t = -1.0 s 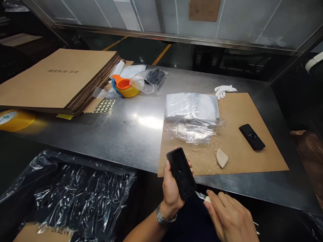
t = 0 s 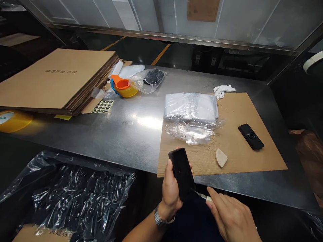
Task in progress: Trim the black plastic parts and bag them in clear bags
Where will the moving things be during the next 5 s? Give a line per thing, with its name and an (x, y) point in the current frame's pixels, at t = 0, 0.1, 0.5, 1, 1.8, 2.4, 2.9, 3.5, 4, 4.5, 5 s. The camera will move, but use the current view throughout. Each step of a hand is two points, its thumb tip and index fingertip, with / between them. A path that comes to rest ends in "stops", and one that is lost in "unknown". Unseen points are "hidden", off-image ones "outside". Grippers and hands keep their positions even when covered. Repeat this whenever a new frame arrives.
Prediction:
black plastic shell: (182, 174) (182, 174) (183, 175) (186, 174) (197, 184) (204, 201) (203, 204) (200, 193) (200, 200) (200, 185) (203, 161)
utility knife: (210, 201) (212, 199) (209, 200) (209, 198) (210, 206) (222, 184) (231, 175) (220, 183) (246, 164) (242, 151) (250, 155)
left hand: (171, 159)/(179, 151) (172, 158)/(180, 151) (174, 158)/(182, 151) (177, 160)/(183, 153) (193, 164)/(207, 178) (200, 174)/(212, 188) (199, 174)/(213, 197) (193, 170)/(202, 172) (197, 173)/(213, 204) (196, 164)/(209, 177) (200, 155)/(195, 144)
right hand: (213, 202)/(207, 193) (213, 200)/(214, 207) (210, 201)/(215, 211) (208, 196)/(213, 209) (197, 202)/(198, 198) (204, 183)/(208, 175) (214, 169)/(213, 177) (204, 187)/(206, 178) (231, 157)/(232, 170) (237, 152)/(238, 147) (212, 141)/(207, 141)

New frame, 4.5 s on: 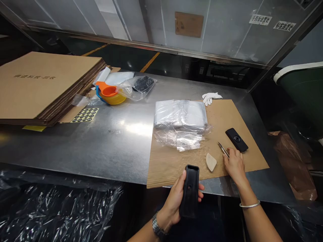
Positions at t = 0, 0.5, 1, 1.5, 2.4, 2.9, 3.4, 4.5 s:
black plastic shell: (190, 192) (192, 167) (188, 169) (187, 172) (187, 172) (187, 172) (187, 172) (189, 174)
utility knife: (227, 155) (232, 159) stops
clear plastic bag: hidden hidden (185, 141) (186, 138) (206, 161) (189, 174) (184, 165) (172, 168)
left hand: (186, 171)/(199, 183) (190, 161)/(186, 150) (183, 166)/(184, 153) (186, 151)/(190, 144) (200, 161)/(198, 144) (183, 151)/(187, 154) (170, 159)/(166, 154) (163, 167)/(165, 161)
right hand: (225, 155)/(226, 150) (202, 146)/(197, 146) (191, 144)/(193, 144) (192, 138)/(193, 139) (205, 155)/(204, 159) (202, 173)/(193, 166) (197, 170)/(197, 175) (194, 178)/(197, 183)

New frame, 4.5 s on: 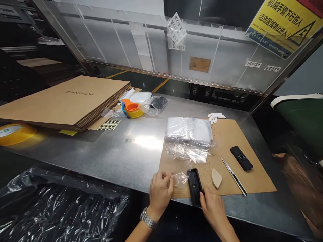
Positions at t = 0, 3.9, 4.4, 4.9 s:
black plastic shell: (195, 188) outside hidden hidden
black plastic shell: hidden outside outside (207, 177)
clear plastic bag: (180, 179) outside hidden hidden
right hand: (200, 192)/(203, 198) outside outside (225, 190)/(222, 169)

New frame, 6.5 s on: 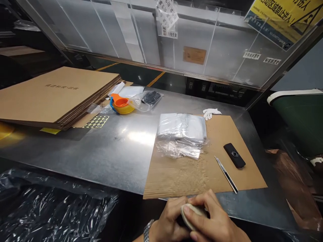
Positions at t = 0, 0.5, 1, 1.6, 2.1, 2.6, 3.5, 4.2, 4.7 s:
black plastic shell: (186, 216) (181, 204) (177, 193) (184, 215) (180, 200) (173, 197) (182, 206) (186, 222) (175, 208)
beige wedge sponge: (193, 215) (198, 206) (195, 195) (192, 185) (184, 216) (201, 200) (205, 175) stops
right hand: (200, 233)/(188, 208) (203, 220)/(195, 195) unknown

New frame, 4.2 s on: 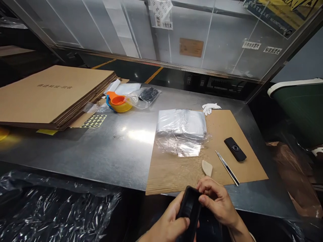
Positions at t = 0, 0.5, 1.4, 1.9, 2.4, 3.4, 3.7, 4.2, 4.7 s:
black plastic shell: (189, 214) (178, 201) (165, 182) (165, 182) (160, 184) (149, 188) (149, 189) (158, 184) (164, 185)
utility knife: (227, 168) (226, 166) (203, 195) (183, 222) (181, 222) (174, 221) (174, 221) (185, 206) (189, 208)
left hand: (195, 219)/(198, 198) (176, 179)/(191, 193) (154, 168)/(171, 171) (154, 169)/(171, 171) unknown
right hand: (200, 198)/(200, 196) (222, 169)/(220, 165) unknown

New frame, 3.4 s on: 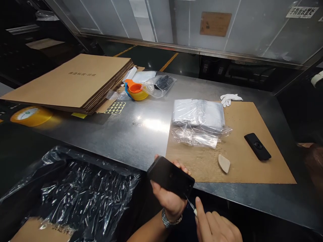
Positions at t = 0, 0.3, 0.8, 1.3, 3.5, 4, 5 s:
black plastic shell: (171, 177) (171, 179) (178, 174) (184, 175) (190, 177) (200, 188) (210, 213)
utility knife: (196, 213) (196, 213) (208, 200) (212, 204) (214, 227) (243, 168) (256, 175)
left hand: (154, 176)/(159, 156) (154, 180)/(158, 158) (164, 166)/(177, 157) (172, 162)/(189, 163) (180, 159)/(197, 163) (196, 166)/(210, 182) (206, 183)/(224, 215)
right hand: (204, 210)/(197, 199) (204, 211)/(197, 200) (215, 206)/(206, 193) (213, 208)/(209, 192) (208, 205)/(206, 227) (240, 167)/(239, 162) (216, 184)/(211, 181)

